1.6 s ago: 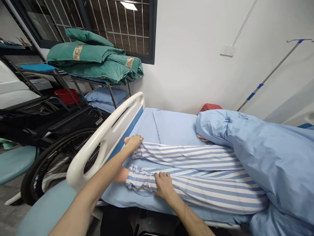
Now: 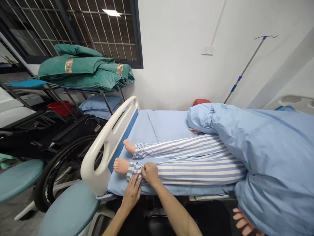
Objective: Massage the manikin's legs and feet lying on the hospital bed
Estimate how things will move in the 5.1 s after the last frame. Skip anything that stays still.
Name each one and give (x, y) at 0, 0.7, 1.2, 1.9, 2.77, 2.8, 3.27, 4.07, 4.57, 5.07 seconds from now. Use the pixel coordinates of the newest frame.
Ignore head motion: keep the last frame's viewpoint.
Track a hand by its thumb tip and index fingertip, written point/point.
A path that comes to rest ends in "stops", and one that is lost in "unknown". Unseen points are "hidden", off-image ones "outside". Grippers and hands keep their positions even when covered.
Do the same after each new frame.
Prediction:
left hand: (137, 183)/(143, 176) (142, 161)/(144, 163) (143, 154)/(143, 160) (147, 158)/(147, 164) (154, 157)/(155, 164) (154, 157)/(156, 164) (163, 153)/(166, 159) (169, 146)/(170, 152) (172, 156)/(171, 159) (174, 152)/(175, 155)
right hand: (144, 166)/(144, 168) (144, 157)/(143, 163) (149, 154)/(145, 162) (154, 157)/(151, 162) (163, 153)/(158, 157) (163, 154)/(159, 158) (167, 154)/(163, 158) (173, 153)/(170, 157) (172, 150)/(171, 155) (177, 153)/(174, 157)

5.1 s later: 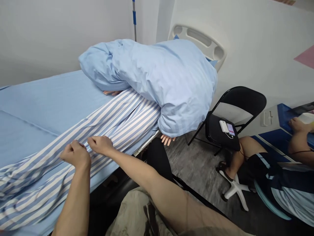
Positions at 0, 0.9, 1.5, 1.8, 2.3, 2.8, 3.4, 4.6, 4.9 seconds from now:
left hand: (78, 143)/(83, 144) (93, 139)/(96, 146) (99, 135)/(104, 138) (98, 136)/(104, 140) (107, 130)/(113, 133) (110, 130)/(114, 134) (118, 126)/(124, 130) (124, 123)/(129, 127) (127, 122)/(130, 127)
right hand: (88, 139)/(90, 145) (100, 134)/(102, 139) (97, 131)/(101, 135) (106, 128)/(108, 133) (109, 124)/(110, 132) (115, 123)/(117, 129) (118, 119)/(120, 127) (127, 114)/(127, 120) (129, 114)/(130, 121)

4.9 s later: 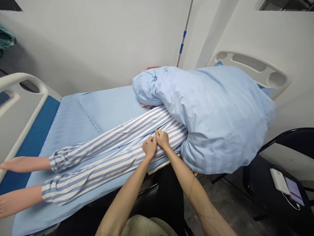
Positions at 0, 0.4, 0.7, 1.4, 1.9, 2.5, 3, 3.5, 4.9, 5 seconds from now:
left hand: (153, 138)/(155, 144) (156, 134)/(159, 139) (157, 135)/(160, 139) (164, 130)/(166, 135) (166, 132)/(168, 134) (116, 151)/(120, 155) (79, 172)/(84, 173) (73, 174)/(79, 172) (87, 165)/(91, 168) (88, 165)/(93, 166)
right hand: (156, 131)/(155, 137) (160, 128)/(159, 136) (159, 130)/(159, 134) (168, 124)/(168, 132) (180, 123)/(176, 125) (178, 124)/(177, 126) (150, 130)/(150, 135) (74, 169)/(75, 177) (89, 160)/(88, 168) (86, 162)/(89, 166)

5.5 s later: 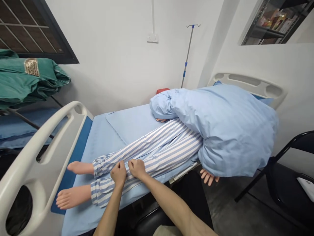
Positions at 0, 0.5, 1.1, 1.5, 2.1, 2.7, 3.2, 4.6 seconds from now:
right hand: (130, 162)/(130, 167) (133, 158)/(132, 164) (143, 153)/(142, 160) (145, 151)/(144, 158) (154, 148)/(153, 155) (157, 147)/(157, 152) (162, 144)/(161, 151) (169, 139)/(169, 144)

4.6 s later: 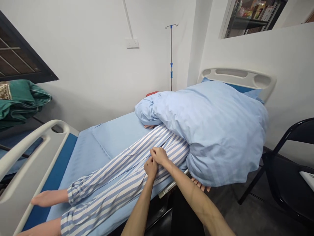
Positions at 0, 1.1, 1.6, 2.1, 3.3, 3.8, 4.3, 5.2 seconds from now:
right hand: (152, 150)/(153, 156) (160, 146)/(160, 150) (166, 142)/(164, 147) (166, 143)/(167, 146) (175, 139)/(175, 142) (176, 140)/(177, 143) (174, 143)/(175, 146) (85, 195)/(87, 203)

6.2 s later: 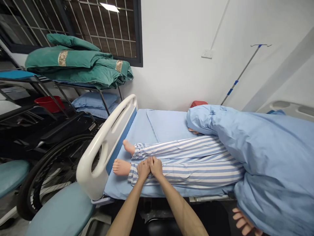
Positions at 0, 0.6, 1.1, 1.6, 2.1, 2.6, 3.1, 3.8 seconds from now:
right hand: (150, 158)/(148, 164) (153, 156)/(151, 164) (156, 156)/(154, 161) (158, 155)/(155, 160) (159, 157)/(157, 161) (161, 156)/(158, 161) (163, 157)/(160, 162) (164, 155)/(162, 160)

